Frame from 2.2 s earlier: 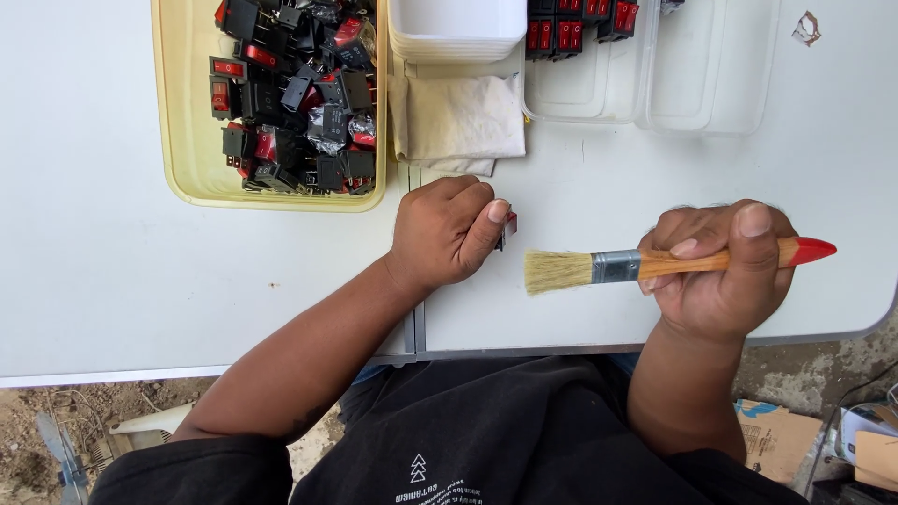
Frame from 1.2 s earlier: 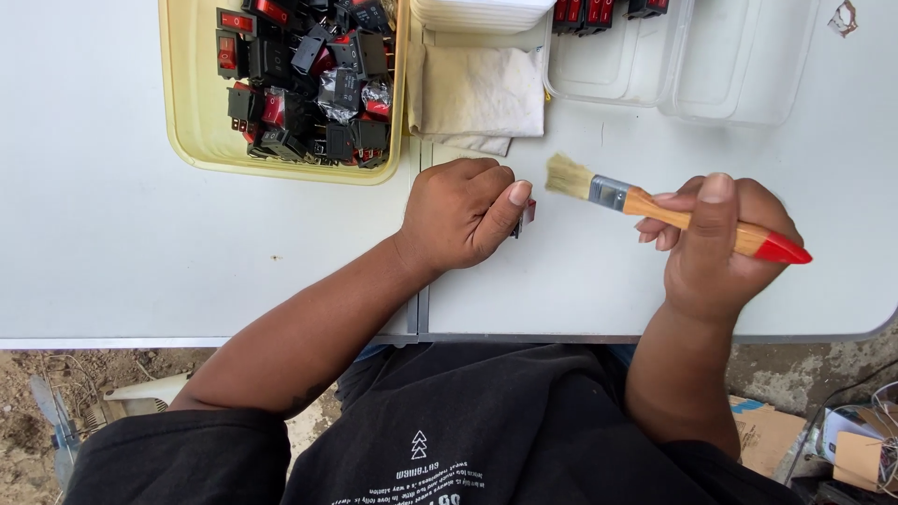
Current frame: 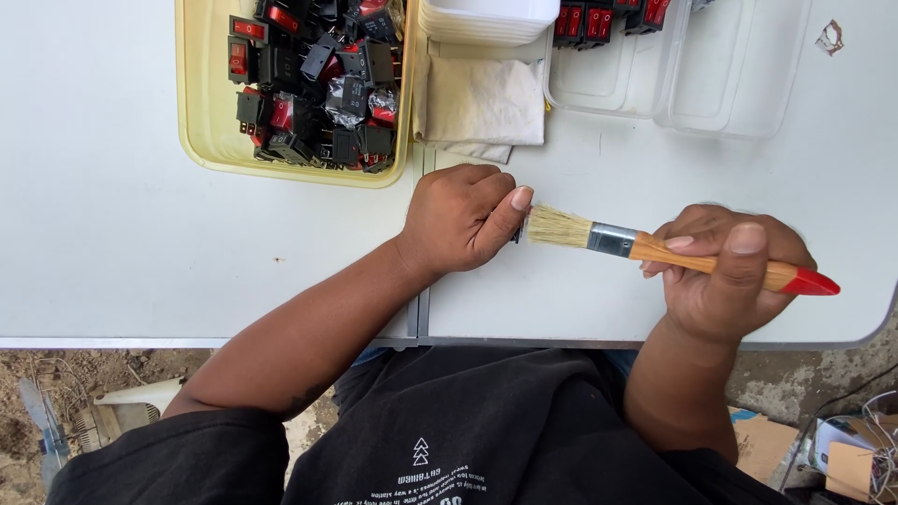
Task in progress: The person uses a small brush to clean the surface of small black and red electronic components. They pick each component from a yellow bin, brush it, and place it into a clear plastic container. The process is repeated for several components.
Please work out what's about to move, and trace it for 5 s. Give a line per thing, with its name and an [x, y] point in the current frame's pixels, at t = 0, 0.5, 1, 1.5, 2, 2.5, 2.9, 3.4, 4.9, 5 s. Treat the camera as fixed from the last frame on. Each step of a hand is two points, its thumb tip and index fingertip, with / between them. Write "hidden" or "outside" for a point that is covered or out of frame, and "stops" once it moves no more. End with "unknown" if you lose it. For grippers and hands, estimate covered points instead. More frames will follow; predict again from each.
wooden brush with red tip: [681, 257] [709, 276] [665, 232] [692, 281] [668, 212] [710, 224] [680, 244] [722, 325] [658, 203] [660, 206]
left hand: [518, 194]/[507, 221] [518, 187]/[510, 219] [520, 189]/[517, 222] [520, 187]/[515, 227] [524, 187]/[526, 226] [515, 176]/[513, 217] [516, 179]/[507, 219] [516, 179]/[518, 222] stops
right hand: [745, 227]/[678, 250] [812, 259]/[737, 270] [715, 197]/[661, 223] [767, 247]/[696, 271] [713, 173]/[660, 203] [787, 190]/[726, 218] [754, 209]/[690, 241] [838, 326]/[737, 321] [697, 170]/[658, 195] [699, 173]/[654, 197]

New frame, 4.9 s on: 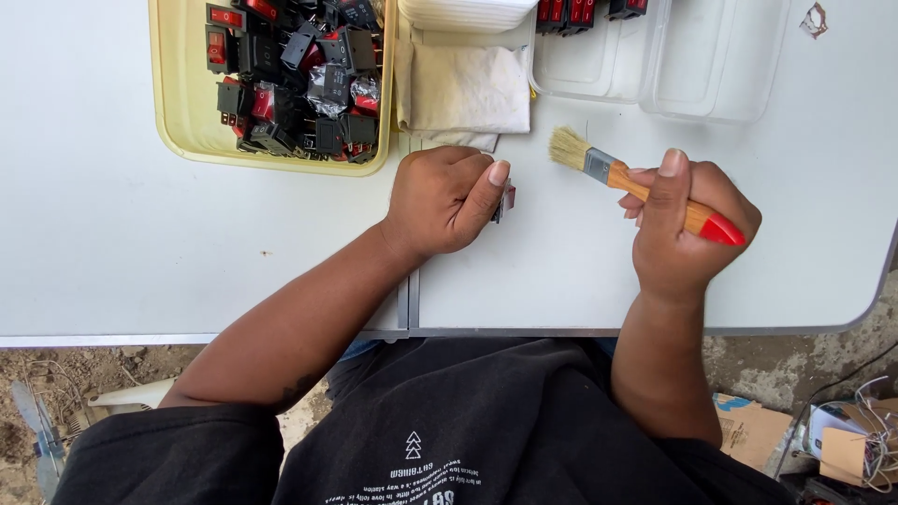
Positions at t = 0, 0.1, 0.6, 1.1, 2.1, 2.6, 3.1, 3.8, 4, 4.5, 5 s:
wooden brush with red tip: [643, 188] [644, 192] [644, 209] [698, 327] [644, 306] [638, 196] [682, 266] [644, 203] [664, 281] [644, 207] [635, 204]
left hand: [497, 167]/[501, 207] [496, 169]/[501, 207] [495, 173]/[506, 210] [497, 169]/[498, 211] [492, 173]/[497, 210] [494, 178]/[503, 211] [495, 174]/[498, 211] [495, 172]/[501, 213] [493, 169]/[498, 209] [494, 165]/[490, 203] [492, 167]/[478, 199]
right hand: [679, 154]/[642, 180] [682, 156]/[638, 183] [674, 176]/[647, 197] [816, 349]/[717, 329] [713, 300]/[651, 297] [668, 157]/[628, 184] [775, 254]/[700, 260] [686, 166]/[639, 194] [762, 276]/[674, 279] [679, 174]/[639, 196] [653, 181]/[628, 195]

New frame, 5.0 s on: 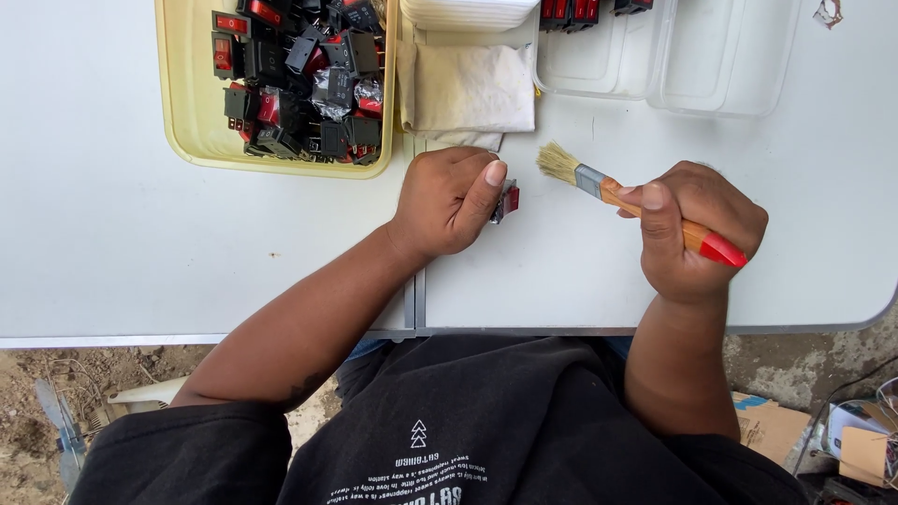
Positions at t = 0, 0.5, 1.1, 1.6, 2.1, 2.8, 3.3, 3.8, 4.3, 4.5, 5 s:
wooden brush with red tip: [638, 205] [572, 240] outside outside outside [545, 15] [464, 12] [386, 10] [687, 278] [660, 275] [693, 283]
black and red rocker switch: [507, 199] [509, 205] outside outside outside stops
black and red rocker switch: hidden hidden hidden hidden hidden hidden hidden outside [595, 247] [578, 245] [570, 209]
left hand: [493, 169]/[481, 201] [500, 159]/[481, 207] [510, 155]/[485, 207] [525, 161]/[478, 198] [524, 161]/[477, 199] [535, 217]/[498, 225] [536, 232]/[507, 230] [537, 214]/[494, 219] [572, 269]/[582, 192] [572, 261]/[584, 213] [553, 229]/[570, 179]
right hand: [656, 181]/[632, 196] [499, 241]/[526, 173] outside outside outside [465, 16]/outside unknown

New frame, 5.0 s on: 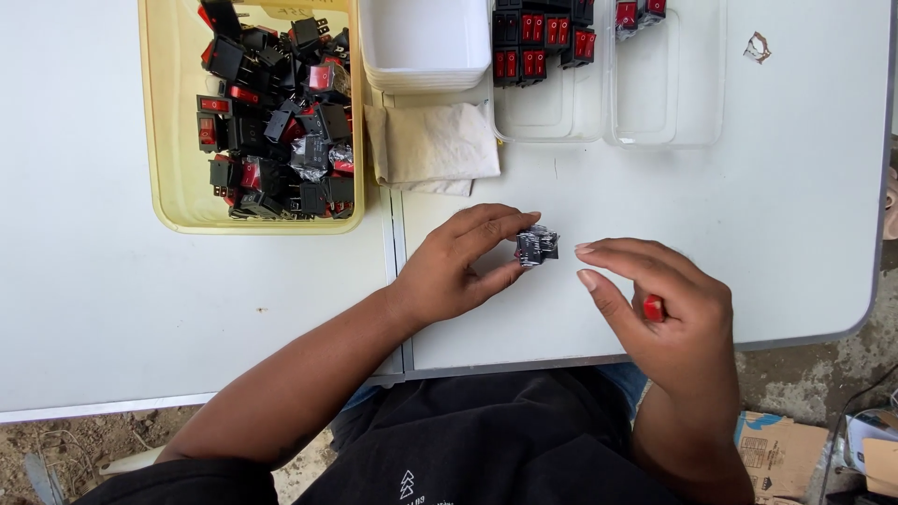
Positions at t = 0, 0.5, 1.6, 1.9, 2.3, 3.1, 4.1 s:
wooden brush with red tip: [654, 309] [586, 298] [645, 289] [618, 290] [640, 287] [572, 251] [617, 261]
black and red rocker switch: [537, 247] [520, 244] [499, 214] [499, 210] [498, 210] [485, 193] [496, 194]
left hand: [525, 266]/[534, 219] [521, 257]/[524, 218] [504, 235]/[504, 196] [502, 233]/[500, 192] [506, 231]/[499, 195] [490, 209]/[499, 176] [493, 215]/[493, 171]
right hand: [586, 274]/[585, 258] [538, 269]/[541, 234] [657, 302]/[658, 273] [597, 290]/[628, 273] [582, 276]/[595, 248] [520, 240]/[539, 224] [560, 253]/[557, 238]

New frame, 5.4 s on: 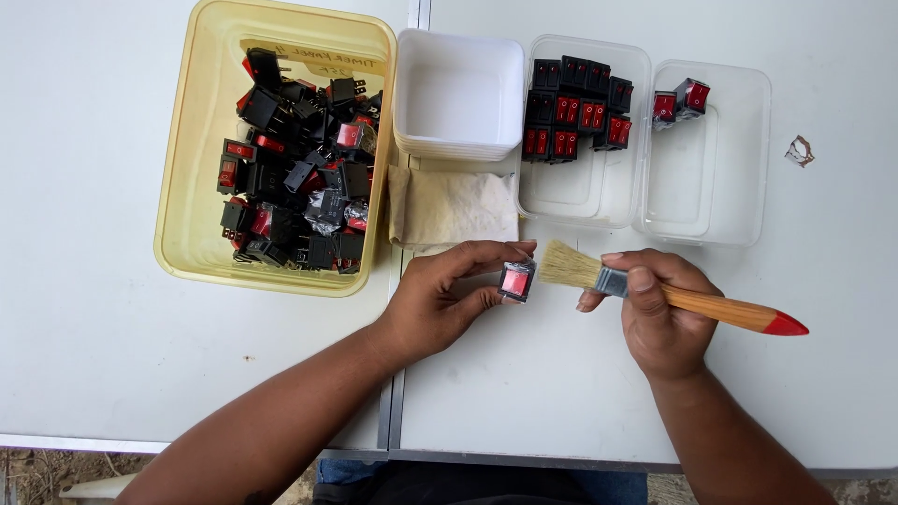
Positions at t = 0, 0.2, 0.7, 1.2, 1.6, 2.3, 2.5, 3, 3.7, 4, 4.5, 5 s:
wooden brush with red tip: [672, 295] [669, 299] [696, 299] [664, 299] [659, 301] [670, 303] [678, 294] [684, 281] [673, 294] [662, 301] [647, 281] [657, 296]
black and red rocker switch: [516, 281] [514, 280] [517, 272] [518, 274] [518, 268] [526, 253] [514, 252] [514, 253] [512, 250] [505, 242] stops
left hand: [514, 296]/[521, 254] [514, 295]/[519, 251] [512, 293]/[514, 254] [516, 296]/[516, 256] [515, 292]/[514, 250] [525, 279]/[520, 227] [515, 276]/[511, 225] [515, 280]/[510, 227] [515, 277]/[512, 219] stops
right hand: [641, 276]/[610, 269] [627, 278]/[598, 283] [669, 275]/[640, 269] [620, 276]/[595, 266] [622, 279]/[597, 272] [634, 280]/[599, 276] [648, 270]/[622, 250] [662, 258]/[633, 240] [641, 266]/[614, 250] [623, 276]/[599, 262] [605, 256]/[595, 241] [599, 286]/[598, 263]

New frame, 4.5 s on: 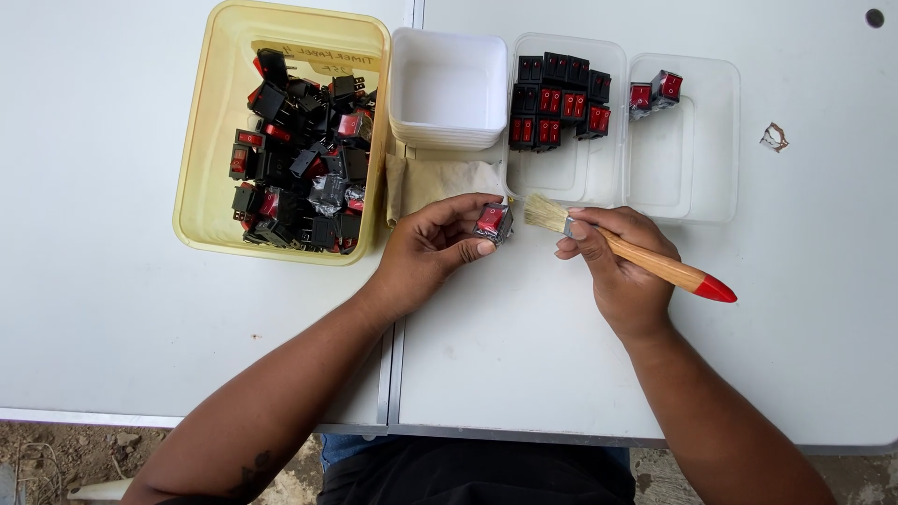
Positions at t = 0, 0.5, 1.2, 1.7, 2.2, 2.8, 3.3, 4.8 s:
wooden brush with red tip: [626, 250] [635, 262] [631, 270] [638, 244] [632, 286] [625, 278] [597, 329] [618, 292]
black and red rocker switch: [494, 222] [493, 222] [495, 227] [500, 234] [494, 236] [500, 237] stops
left hand: [495, 246]/[493, 197] [498, 245]/[497, 196] [497, 248]/[499, 207] [504, 260]/[503, 214] stops
right hand: [585, 228]/[576, 215] [581, 255]/[579, 235] [571, 257]/[576, 241] [579, 224]/[581, 214] [568, 270]/[576, 250] [570, 244]/[583, 225] [530, 312]/[533, 292] [566, 258]/[575, 240]

